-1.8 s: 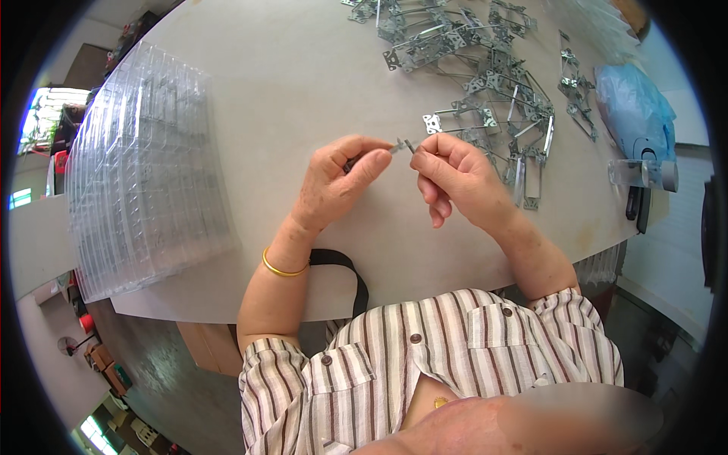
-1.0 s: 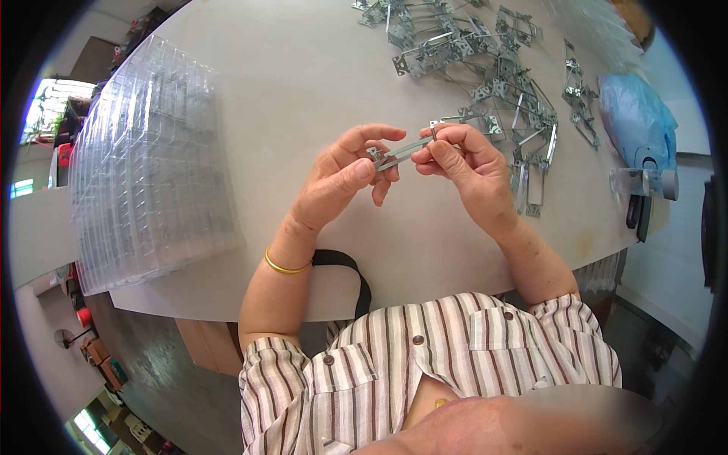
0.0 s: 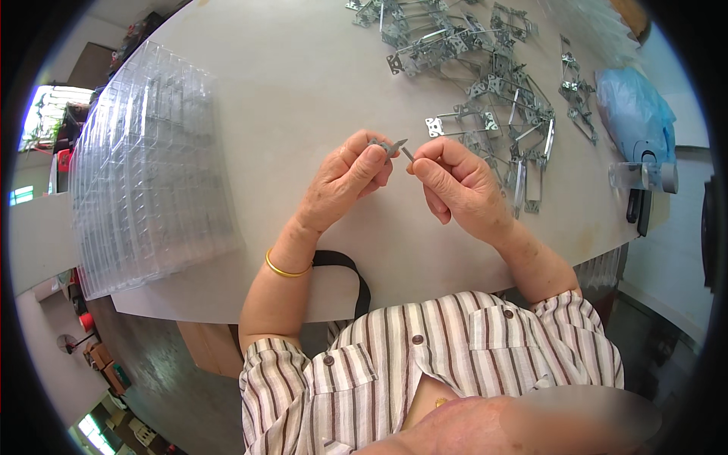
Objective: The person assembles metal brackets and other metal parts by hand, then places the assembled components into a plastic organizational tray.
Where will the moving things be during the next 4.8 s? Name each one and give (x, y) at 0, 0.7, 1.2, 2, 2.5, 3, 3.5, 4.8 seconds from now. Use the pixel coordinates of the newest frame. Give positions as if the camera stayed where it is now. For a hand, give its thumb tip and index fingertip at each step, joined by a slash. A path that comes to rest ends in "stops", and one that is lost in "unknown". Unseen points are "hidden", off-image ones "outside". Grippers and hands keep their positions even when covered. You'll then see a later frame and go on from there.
rectangular metal bracket: (384, 149) (384, 155) (387, 158) (398, 180) (382, 153) (384, 156) (400, 172) (388, 157)
small metal pin: (408, 155) (408, 159) (406, 159) (426, 186) (436, 172) (409, 157) (409, 157) (405, 164)
left hand: (376, 143)/(396, 156) (384, 146)/(394, 167) (395, 159)/(399, 169) (415, 190)/(400, 183) (374, 144)/(390, 160) (385, 154)/(393, 166) (400, 178)/(400, 178) (388, 155)/(392, 168)
right hand: (422, 165)/(415, 170) (421, 169)/(417, 176) (420, 170)/(418, 177) (424, 160)/(421, 173) (437, 144)/(430, 149) (419, 165)/(410, 166) (424, 159)/(416, 164) (414, 171)/(410, 177)

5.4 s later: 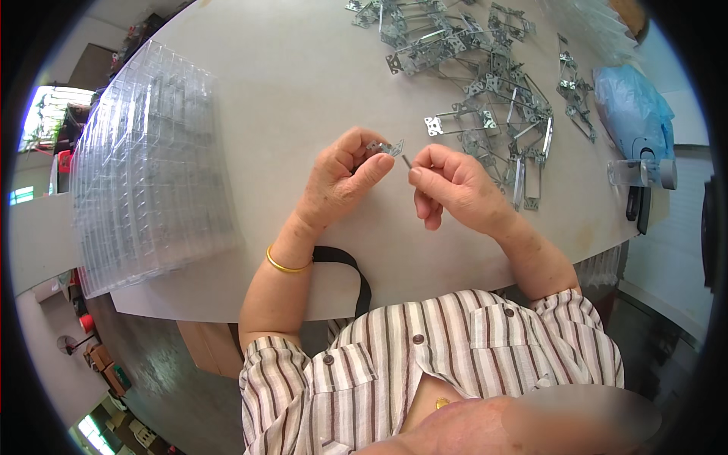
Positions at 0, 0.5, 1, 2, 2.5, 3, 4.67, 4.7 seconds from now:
rectangular metal bracket: (383, 149) (386, 164) (387, 119) (370, 83) (120, 162) (79, 245) hidden hidden
small metal pin: (407, 163) (416, 140) (413, 148) (413, 143) (408, 143) (414, 137) (503, 160) (503, 160)
left hand: (386, 157)/(386, 149) (402, 176)/(403, 145) (388, 151)/(384, 160) (366, 115)/(357, 117) (135, 201)/(131, 208) (86, 261)/(88, 267) (217, 231)/(215, 240) (214, 232)/(212, 241)
right hand: (417, 170)/(415, 178) (421, 155)/(419, 155) (418, 161)/(423, 149) (418, 151)/(415, 144) (412, 150)/(410, 145) (419, 144)/(418, 142) (505, 169)/(510, 165) (509, 170)/(514, 167)

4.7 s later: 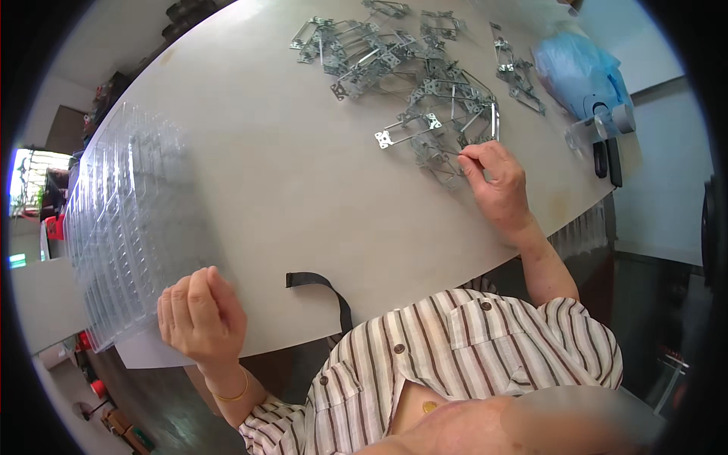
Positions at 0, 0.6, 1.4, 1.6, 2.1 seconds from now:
left hand: (208, 266)/(207, 275) (285, 244)/(277, 251) (309, 231)/(304, 238) (315, 225)/(309, 233) (331, 225)/(323, 233)
right hand: (464, 161)/(467, 157) (467, 169)/(469, 165) (536, 168)/(538, 160) (566, 158)/(579, 149) (573, 115)/(591, 119)

